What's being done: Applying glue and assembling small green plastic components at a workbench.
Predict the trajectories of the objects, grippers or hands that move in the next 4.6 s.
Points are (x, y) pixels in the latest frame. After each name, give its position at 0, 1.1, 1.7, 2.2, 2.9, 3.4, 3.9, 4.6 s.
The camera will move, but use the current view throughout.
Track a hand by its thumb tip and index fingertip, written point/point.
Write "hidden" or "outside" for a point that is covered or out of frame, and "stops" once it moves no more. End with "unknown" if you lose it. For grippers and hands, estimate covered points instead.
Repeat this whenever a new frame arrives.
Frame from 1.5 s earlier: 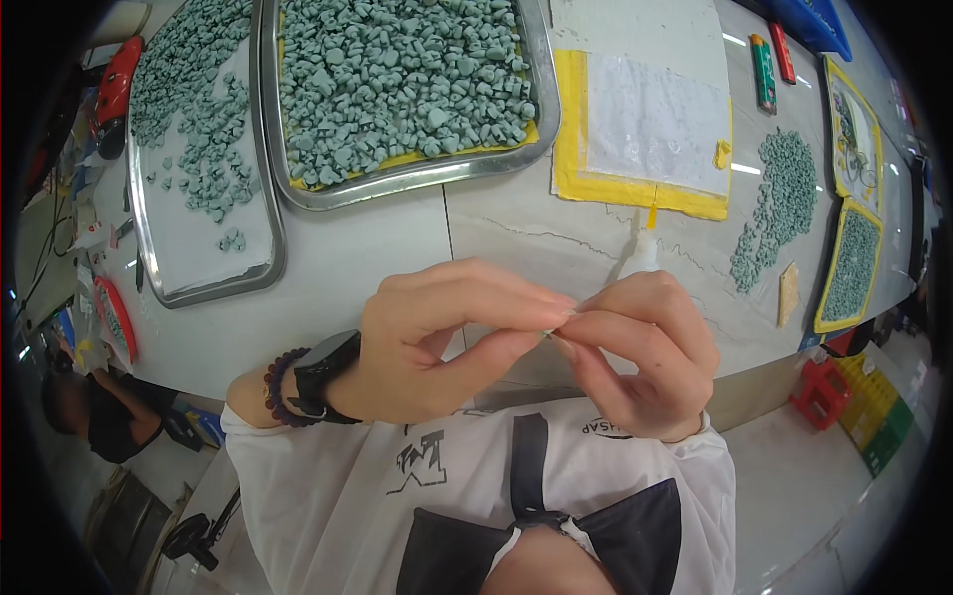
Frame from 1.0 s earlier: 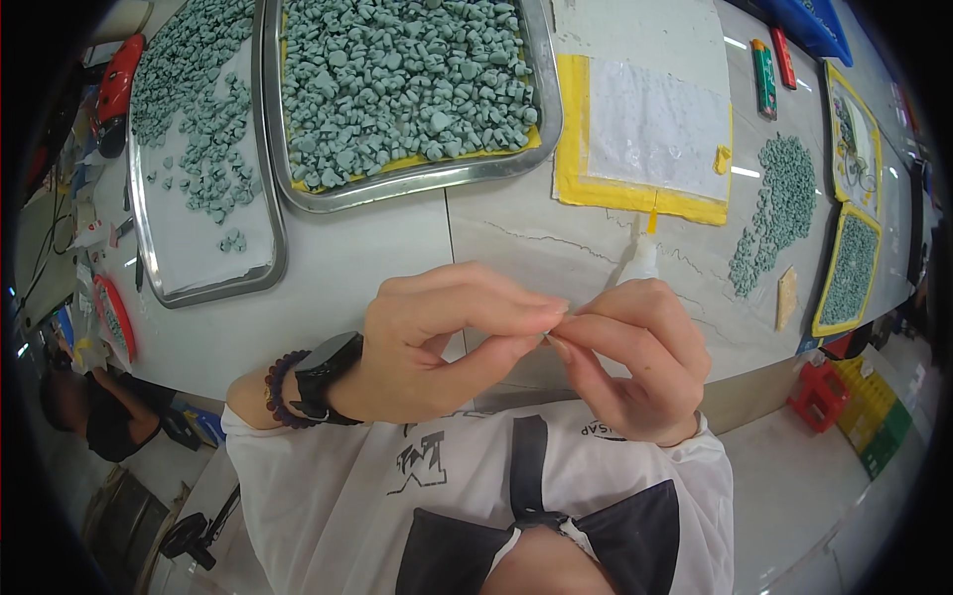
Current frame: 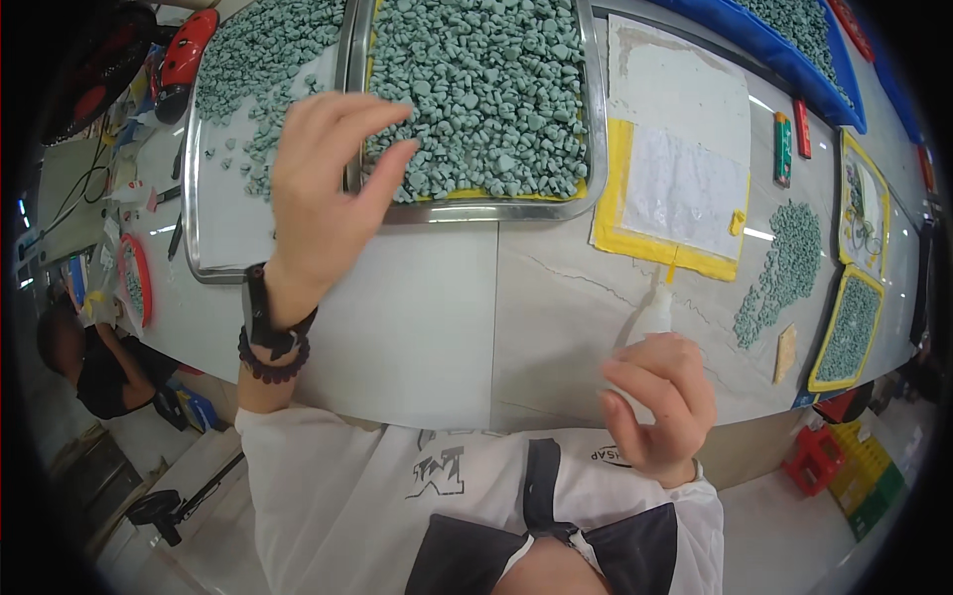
white glue bottle with yellow nozzle: (654, 317) (703, 423) (682, 428) (681, 425) (678, 427) (679, 430) (662, 402) (639, 310)
green stone-like piece: hidden (579, 338) (576, 347) (576, 344) (577, 340) (576, 340) (555, 329) (563, 363)
left hand: (370, 131)/(380, 103) (557, 361)/(597, 315) (554, 366)/(584, 325) (554, 365)/(580, 321) (554, 359)/(578, 318) (552, 364)/(576, 320) (546, 360)/(567, 316) (547, 381)/(578, 346)
right hand: (611, 381)/(612, 364) (686, 521)/(677, 384) (672, 491)/(630, 388) (669, 489)/(630, 385) (657, 483)/(626, 383) (669, 483)/(632, 388) (627, 395)/(640, 344) (756, 297)/(761, 291)

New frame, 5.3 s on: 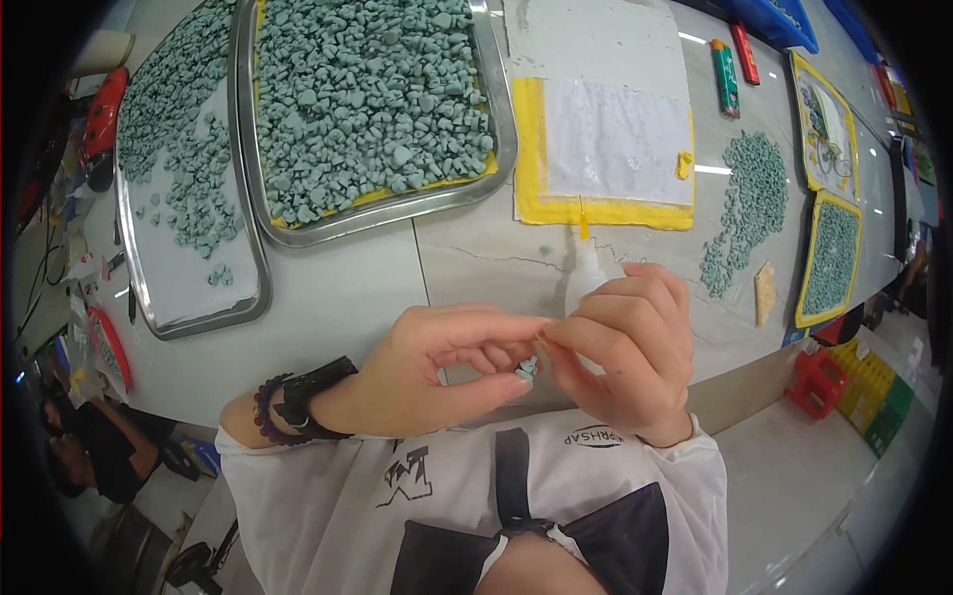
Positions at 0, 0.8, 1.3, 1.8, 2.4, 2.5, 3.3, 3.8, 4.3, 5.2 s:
white glue bottle with yellow nozzle: (585, 278) (585, 278) (585, 278) (585, 278) (585, 278) (585, 278) (585, 278) (585, 278) (585, 278) (564, 309)
green stone-like piece: (526, 369) (512, 358) (512, 353) (513, 340) (513, 341) (513, 338) (514, 351) (514, 332) (511, 347) hidden
tiny green chip: (538, 338) (587, 207) (595, 212) (525, 350) (521, 345) (519, 344) hidden hidden hidden hidden
left hand: (506, 390)/(543, 328) (494, 380)/(522, 347) (493, 374)/(521, 337) (493, 361)/(516, 315) (485, 347)/(519, 326) (487, 345)/(517, 322) (488, 361)/(515, 340) (486, 346)/(514, 308) (481, 360)/(509, 333) (306, 144)/(315, 117)
right hand: (559, 332)/(560, 329) (611, 220)/(609, 207) (619, 225)/(616, 212) (545, 363)/(543, 342) (544, 356)/(536, 340) (541, 360)/(538, 342) (539, 358)/(540, 342) (540, 353)/(543, 329) (540, 353)/(541, 336) (568, 353)/(570, 284)

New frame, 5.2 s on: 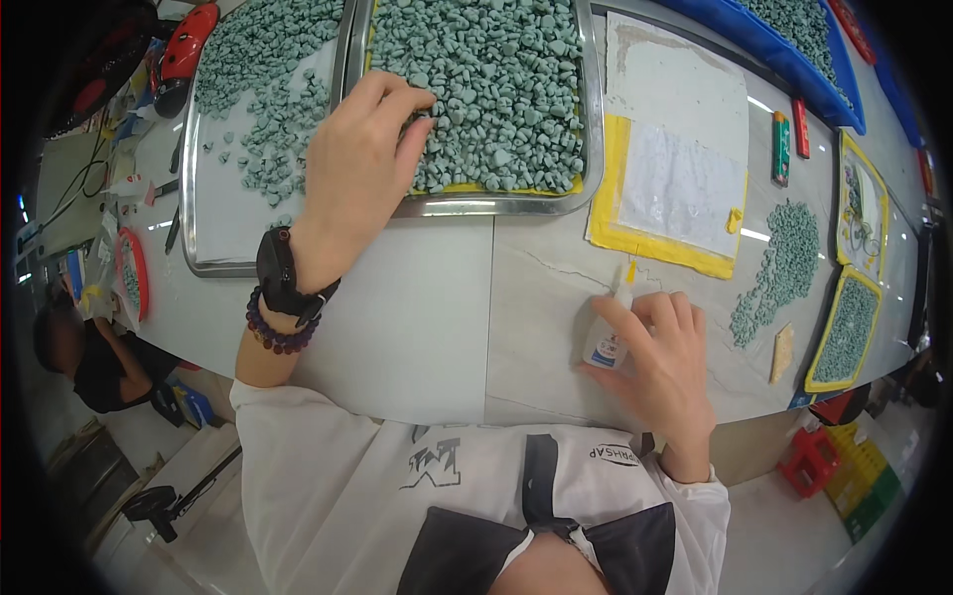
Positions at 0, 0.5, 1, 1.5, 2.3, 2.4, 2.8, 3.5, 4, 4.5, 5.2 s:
white glue bottle with yellow nozzle: (610, 330) (711, 449) (684, 438) (680, 430) (681, 427) (685, 427) (630, 330) (654, 316) stops
green stone-like piece: hidden (603, 346) (588, 347) (585, 347) (581, 347) (584, 347) (567, 342) (573, 377) (577, 404) stops
tiny green chip: hidden hidden hidden hidden hidden hidden hidden hidden (608, 354) (608, 336) (614, 332)
left hand: (411, 124)/(425, 101) (585, 360)/(612, 332) (557, 354)/(591, 323) unknown
right hand: (604, 372)/(621, 308) (677, 533)/(717, 419) (685, 516)/(622, 402) (672, 498)/(623, 395) (668, 494)/(629, 391) (665, 492)/(631, 392) (633, 331)/(633, 294) (647, 374)/(659, 373) (602, 360)/(625, 350) (616, 340)/(625, 333) (624, 341)/(634, 329)

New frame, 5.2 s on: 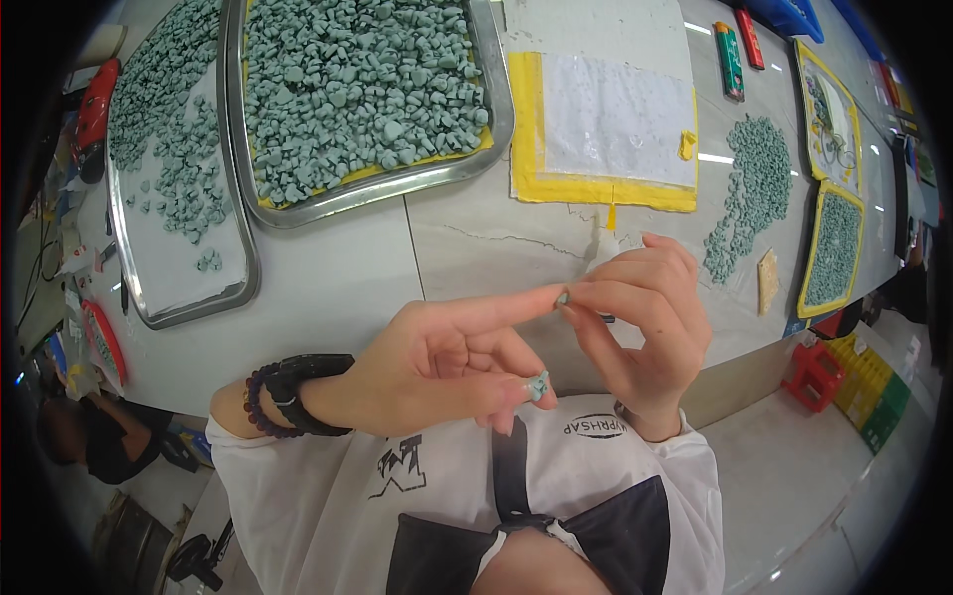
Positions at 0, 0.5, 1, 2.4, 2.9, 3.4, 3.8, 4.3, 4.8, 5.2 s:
yellow-lined metal tray full of green pieces: (365, 95) (365, 95) (365, 95) (365, 95) (365, 95) (365, 95) (365, 95) (365, 95) (353, 58) (371, 84)
white-lined metal tray partly filled with green pieces: (176, 164) (176, 164) (176, 164) (176, 164) (176, 164) (176, 164) (176, 164) (176, 164) (166, 171) (173, 190)
green stone-like piece: (536, 387) (536, 385) (531, 335) (529, 352) (518, 339) (533, 350) (533, 348) (212, 227) hidden hidden
tiny green chip: (561, 299) (559, 293) (539, 325) hidden hidden hidden hidden hidden hidden hidden
left hand: (507, 390)/(551, 284) (508, 391)/(548, 282) (506, 348)/(525, 304) (495, 359)/(519, 341) (492, 349)/(515, 335) (509, 355)/(532, 344) (517, 356)/(537, 343) (221, 239)/(202, 208) (311, 219)/(262, 140) (336, 259)/(284, 178)
right hand: (577, 305)/(582, 292) (578, 302)/(577, 292) (558, 357)/(556, 325) (548, 361)/(548, 338) (538, 354)/(535, 337) unknown

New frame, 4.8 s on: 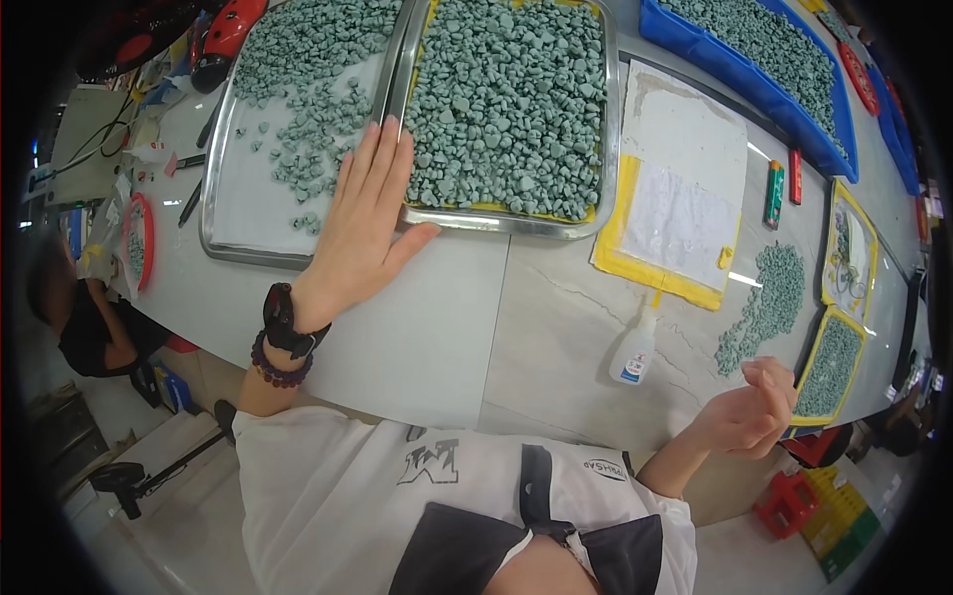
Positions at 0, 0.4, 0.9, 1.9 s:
white glue bottle with yellow nozzle: (636, 347) (636, 347) (636, 347) (649, 371)
yellow-lined metal tray full of green pieces: (506, 110) (514, 137) (509, 144) (509, 148)
white-lined metal tray partly filled with green pieces: (299, 119) (305, 139) (306, 138) (321, 134)
left hand: (421, 222)/(412, 139) (432, 263)/(420, 179) (422, 267)/(410, 186) (390, 227)/(391, 211)
right hand: (768, 432)/(766, 378) (753, 417)/(742, 365) (751, 417)/(740, 366) (616, 405)/(666, 335)

